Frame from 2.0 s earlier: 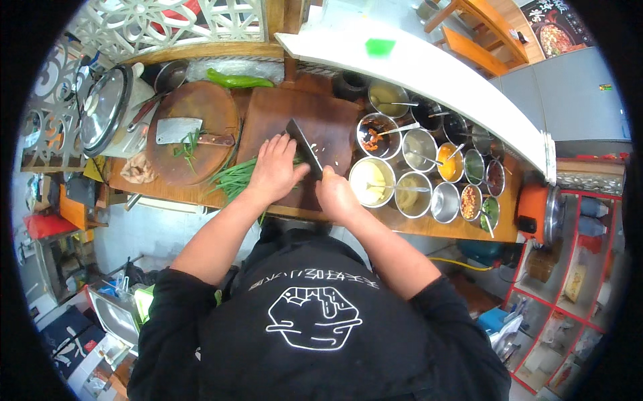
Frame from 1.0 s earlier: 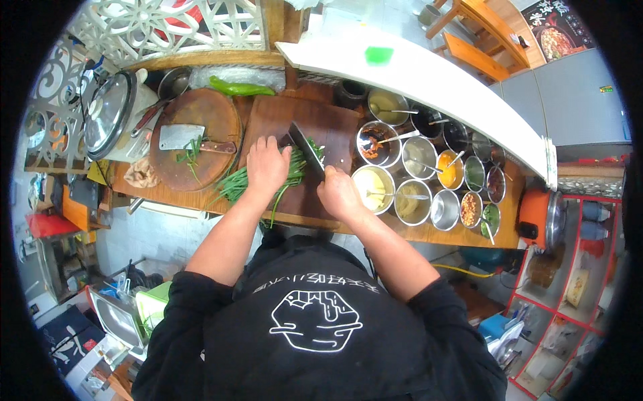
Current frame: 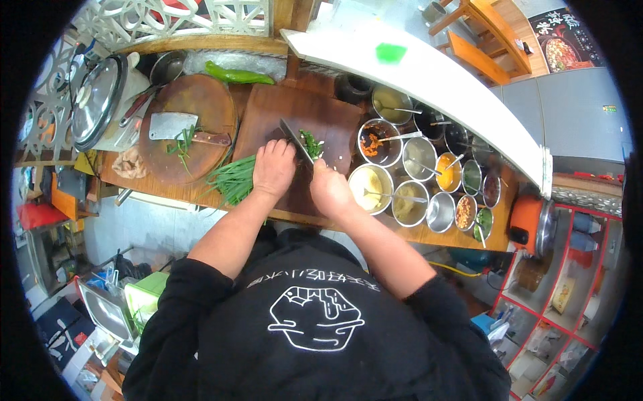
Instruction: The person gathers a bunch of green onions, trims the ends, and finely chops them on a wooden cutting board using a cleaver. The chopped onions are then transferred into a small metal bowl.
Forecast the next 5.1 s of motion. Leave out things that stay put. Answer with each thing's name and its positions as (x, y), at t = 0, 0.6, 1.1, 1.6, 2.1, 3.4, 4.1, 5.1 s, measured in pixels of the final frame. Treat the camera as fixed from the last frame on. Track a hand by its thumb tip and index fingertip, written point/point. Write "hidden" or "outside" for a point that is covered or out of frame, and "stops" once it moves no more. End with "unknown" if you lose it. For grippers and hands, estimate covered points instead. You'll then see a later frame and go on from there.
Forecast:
left hand: (290, 159)/(291, 151) (291, 157)/(290, 151) (287, 157)/(288, 149) (287, 163)/(288, 154) (286, 164)/(285, 156) (289, 158)/(284, 141) (287, 162)/(287, 153) (286, 163)/(286, 152)

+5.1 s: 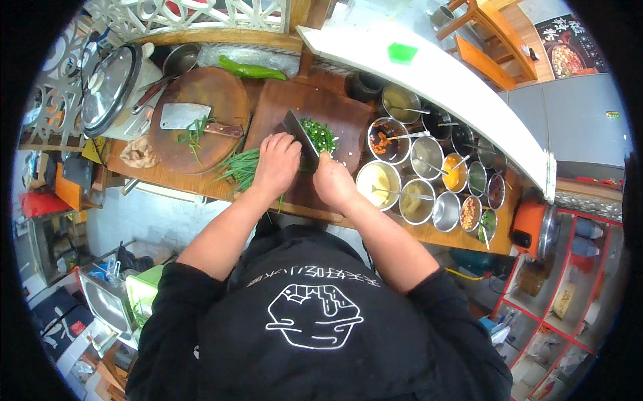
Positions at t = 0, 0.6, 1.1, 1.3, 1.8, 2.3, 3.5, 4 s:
bunch of green onions: (257, 163) (259, 163) (270, 163) (263, 161) stops
left hand: (296, 156)/(297, 146) (293, 171)/(293, 167) (271, 150)/(268, 145) (286, 156)/(285, 151) (295, 152)/(293, 141) (293, 152)/(294, 145) stops

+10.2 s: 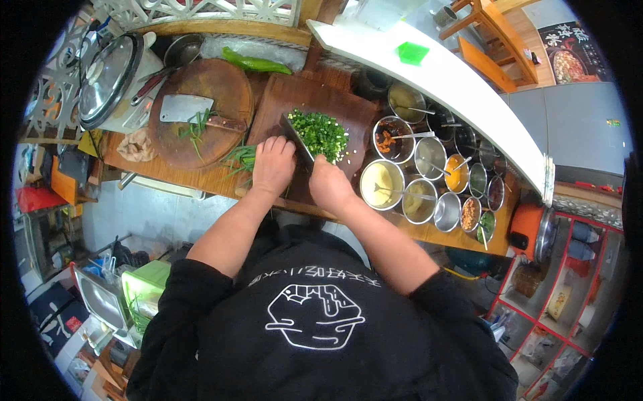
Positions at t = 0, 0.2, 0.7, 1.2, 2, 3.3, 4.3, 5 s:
dark-bladed cleaver: (297, 139) (296, 140) (295, 140) (309, 131) (306, 135) (301, 135) (301, 143) (298, 137)
left hand: (290, 156)/(290, 148) (289, 156)/(289, 148) (294, 159)/(284, 135) (289, 163)/(290, 131) (294, 149)/(294, 141) (296, 150)/(296, 144) (289, 155)/(289, 147) (292, 170)/(282, 135)
right hand: (320, 174)/(320, 171) (323, 170)/(322, 167) (315, 174)/(317, 169) (328, 162)/(330, 156) (325, 167)/(327, 163) (319, 170)/(322, 165) (324, 174)/(325, 168) (317, 168)/(320, 163)

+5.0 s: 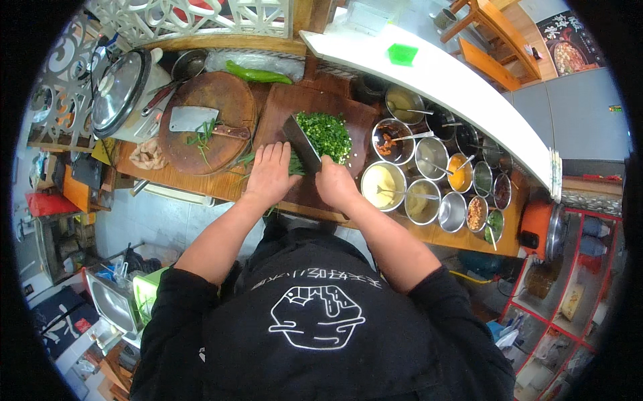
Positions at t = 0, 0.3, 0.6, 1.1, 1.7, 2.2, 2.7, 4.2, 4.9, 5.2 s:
left hand: (297, 176)/(286, 142) (302, 167)/(295, 137) (305, 162)/(295, 136) (298, 156)/(298, 150) (298, 159)/(297, 151) (301, 160)/(301, 153) (297, 168)/(297, 158) (293, 160)/(292, 151) stops

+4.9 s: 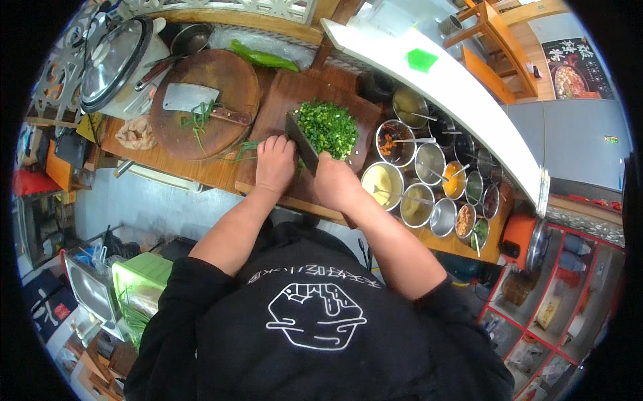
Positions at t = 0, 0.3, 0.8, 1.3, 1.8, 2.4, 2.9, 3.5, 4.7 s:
left hand: (291, 153)/(292, 147) (290, 152)/(290, 145) (287, 156)/(289, 147) (293, 167)/(289, 148) (296, 162)/(297, 141) (294, 165)/(295, 137) (294, 166)/(295, 138) (294, 163)/(297, 151) (289, 156)/(292, 155)

